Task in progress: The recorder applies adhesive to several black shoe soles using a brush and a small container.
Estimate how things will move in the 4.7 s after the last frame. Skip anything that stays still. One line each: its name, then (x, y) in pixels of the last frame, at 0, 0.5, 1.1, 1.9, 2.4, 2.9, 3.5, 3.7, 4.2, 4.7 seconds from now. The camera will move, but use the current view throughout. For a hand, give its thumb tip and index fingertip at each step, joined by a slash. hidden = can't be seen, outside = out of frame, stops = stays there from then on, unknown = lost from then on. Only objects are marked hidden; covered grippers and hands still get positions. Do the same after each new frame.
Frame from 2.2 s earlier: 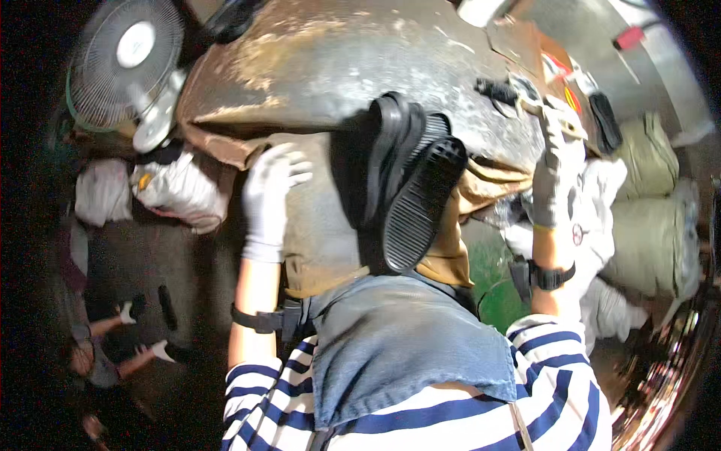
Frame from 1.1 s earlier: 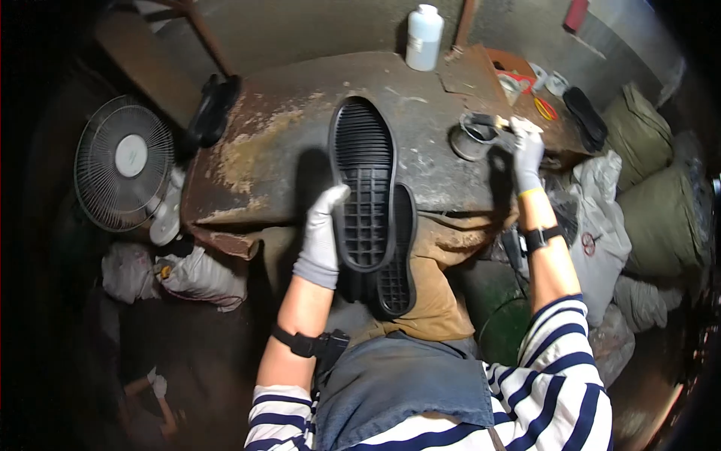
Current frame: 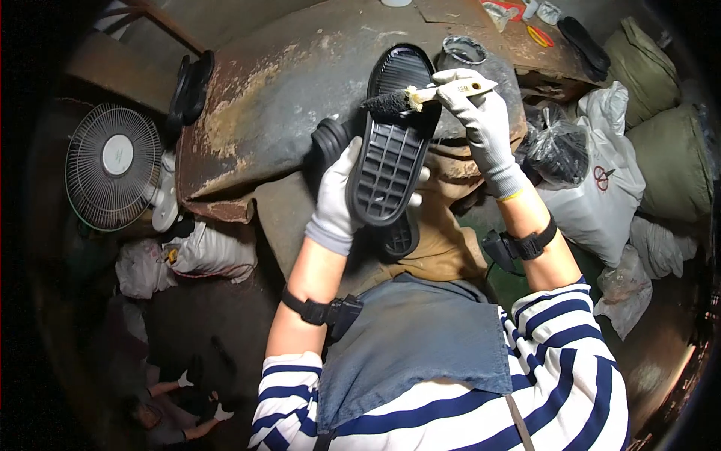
adhesive brush with pale handle: (426, 96) (409, 177) (449, 71) (445, 90) (416, 113) (389, 192) (386, 190) (370, 201) (420, 50) (384, 121)
black rubber shoe sole: (393, 138) (369, 119) (390, 156) (390, 179) (394, 175) (383, 141) (348, 113) (349, 126) (371, 161) (372, 174)
left hand: (352, 139)/(404, 134) (334, 124)/(382, 116) (356, 158)/(387, 145) (349, 175)/(398, 175) (360, 169)/(406, 166) (349, 154)/(386, 141) (303, 146)/(342, 126) (317, 154)/(339, 136) (338, 167)/(375, 158) (339, 172)/(381, 165)
right hand: (440, 92)/(437, 81) (422, 178)/(421, 168) (450, 75)/(445, 63) (450, 96)/(448, 87) (425, 119)/(427, 117) (401, 208)/(393, 192) (392, 192)/(394, 180) (377, 204)/(379, 194) (426, 41)/(432, 33) (396, 128)/(393, 120)

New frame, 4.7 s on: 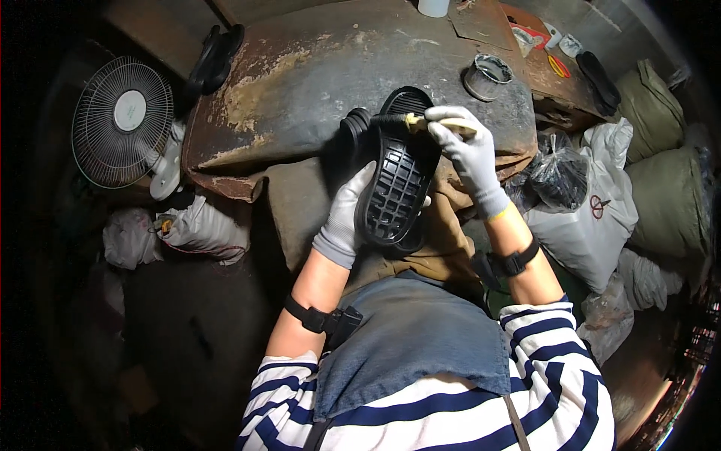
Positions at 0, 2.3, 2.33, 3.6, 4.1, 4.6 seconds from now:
adhesive brush with pale handle: (420, 121) (515, 71) (512, 71) (538, 62) (449, 71) (397, 167)
black rubber shoe sole: (350, 138) (348, 179) (345, 178) (283, 142) (391, 164) (371, 143)
left hand: (368, 161)/(408, 161) (338, 198)/(332, 184) (333, 198)/(328, 183) (249, 161)/(299, 126) (351, 164)/(402, 167) (337, 152)/(378, 139)
right hand: (430, 128)/(429, 121) (515, 69)/(518, 60) (511, 69)/(514, 62) (546, 71)/(542, 64) (465, 69)/(462, 62) (409, 167)/(409, 155)

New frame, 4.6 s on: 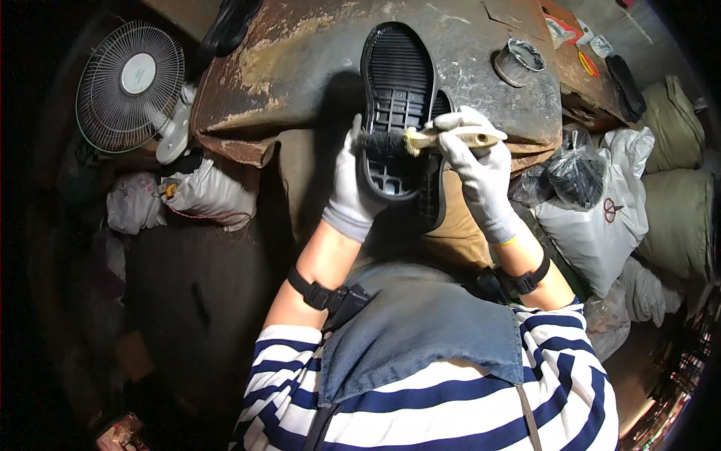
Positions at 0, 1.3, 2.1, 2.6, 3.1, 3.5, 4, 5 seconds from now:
adhesive brush with pale handle: (424, 140) (437, 83) (406, 139) (390, 197) (397, 147) (422, 51) (410, 73) (401, 191)
black rubber shoe sole: (397, 113) (415, 144) (382, 135) (321, 118) (360, 111) (383, 143) (379, 162) (282, 124)
left hand: (359, 118)/(405, 109) (363, 140)/(418, 146) (356, 140)/(391, 135) (299, 119)/(363, 108) (339, 133)/(364, 115) (360, 158)/(388, 150) (344, 159)/(394, 164) (262, 140)/(331, 107)
right hand: (436, 141)/(438, 129) (441, 102)/(435, 83) (412, 153)/(416, 143) (403, 216)/(399, 201) (403, 160)/(404, 145) (426, 56)/(431, 41) (418, 70)/(419, 64) (415, 194)/(415, 185)

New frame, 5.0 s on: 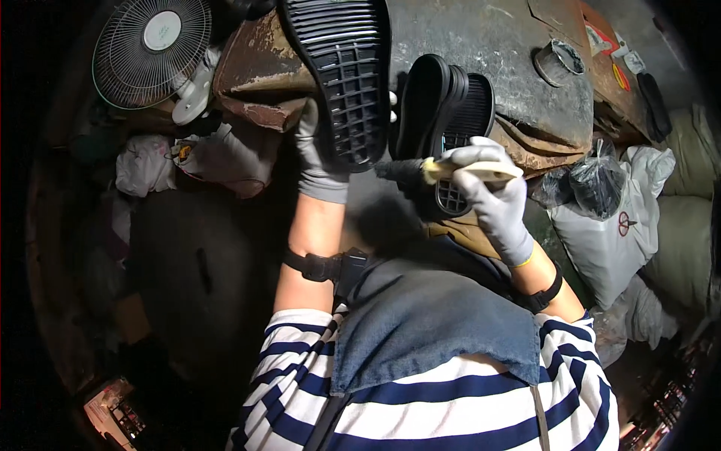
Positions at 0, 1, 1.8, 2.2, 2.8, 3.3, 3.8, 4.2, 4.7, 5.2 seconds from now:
adhesive brush with pale handle: (439, 170) (562, 63) (576, 61) (600, 54) (499, 41) (476, 137) (533, 52) (498, 35) (493, 52) (457, 60)
black rubber shoe sole: (344, 70) hidden hidden hidden (220, 309) stops
black rubber shoe sole: (421, 107) (421, 107) (384, 62) (459, 16) (479, 83) (449, 61) (456, 87) (453, 105) (447, 107) (439, 105)
left hand: (294, 101)/(371, 76) (340, 129)/(344, 122) (345, 99)/(366, 88) (389, 35)/(460, 37) (418, 81)/(472, 96) (388, 58)/(442, 69) (398, 84)/(436, 93) (399, 101)/(452, 113) (399, 102)/(449, 103) (394, 101)/(448, 107)
right hand: (454, 175)/(454, 165) (585, 77)/(582, 69) (580, 59)/(578, 54) (616, 70)/(608, 62) (514, 41)/(511, 32) (485, 146)/(485, 135) (539, 52)/(543, 46) (503, 49)/(501, 34) (492, 61)/(494, 53) (465, 73)/(465, 61)

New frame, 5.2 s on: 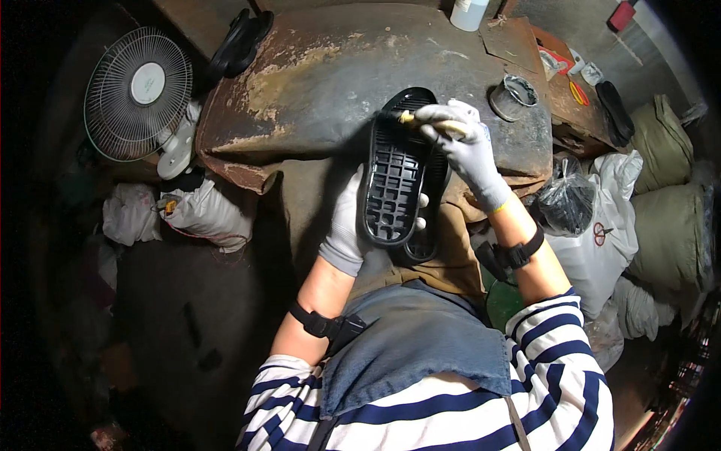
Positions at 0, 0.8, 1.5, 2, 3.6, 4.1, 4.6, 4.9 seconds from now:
adhesive brush with pale handle: (415, 118) (410, 214) (411, 132) (464, 101) (545, 95) (480, 111) (448, 196) (467, 169)
black rubber shoe sole: (398, 168) (349, 116) (354, 206) (226, 343) stops
black rubber shoe sole: (394, 197) (394, 197) (394, 197) (394, 197) (446, 129) (452, 170) (428, 134) (435, 144)
left hand: (360, 162)/(409, 164) (292, 150)/(344, 133) (287, 258)/(320, 254) (249, 217)/(255, 200) (398, 132)/(449, 137) (409, 155)/(455, 167) (388, 134)/(430, 138) (390, 141)/(424, 141)
right hand: (422, 130)/(422, 119) (417, 233)/(415, 222) (430, 128)/(426, 116) (483, 103)/(485, 93) (547, 101)/(544, 93) (496, 107)/(492, 100) (459, 196)/(458, 187) (473, 173)/(474, 162)

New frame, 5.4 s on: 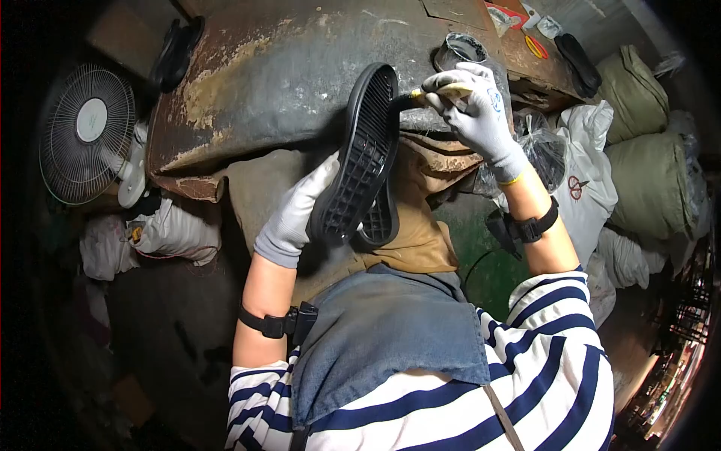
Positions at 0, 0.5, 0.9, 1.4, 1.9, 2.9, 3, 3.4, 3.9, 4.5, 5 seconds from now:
adhesive brush with pale handle: (425, 96) (385, 107) (361, 134) (351, 143) (344, 220) (377, 95) (375, 92) (441, 52) (483, 49) (509, 42) (433, 52)
black rubber shoe sole: (357, 154) (362, 177) (347, 170) (347, 157) (311, 127) (245, 243) (231, 255) hidden hidden hidden hidden
black rubber shoe sole: (380, 209) (380, 209) (380, 209) (380, 209) (380, 209) (380, 209) (380, 209) (380, 209) (372, 175) (351, 94) (387, 134)
left hand: (325, 160)/(357, 148) (329, 167)/(381, 169) (318, 167)/(361, 167) (315, 160)/(346, 144) (271, 141)/(333, 133) (220, 279)/(251, 256) (210, 290)/(232, 262) (236, 227)/(249, 213) (353, 190)/(353, 175) (309, 111)/(368, 103) (327, 130)/(384, 134)
right hand: (427, 99)/(430, 91) (401, 117)/(394, 103) (368, 146)/(378, 144) (360, 158)/(359, 146) (362, 236)/(354, 227) (395, 90)/(394, 77) (401, 88)/(398, 74) (464, 58)/(464, 44) (475, 48)/(481, 43) (532, 54)/(524, 48) (447, 49)/(446, 44)

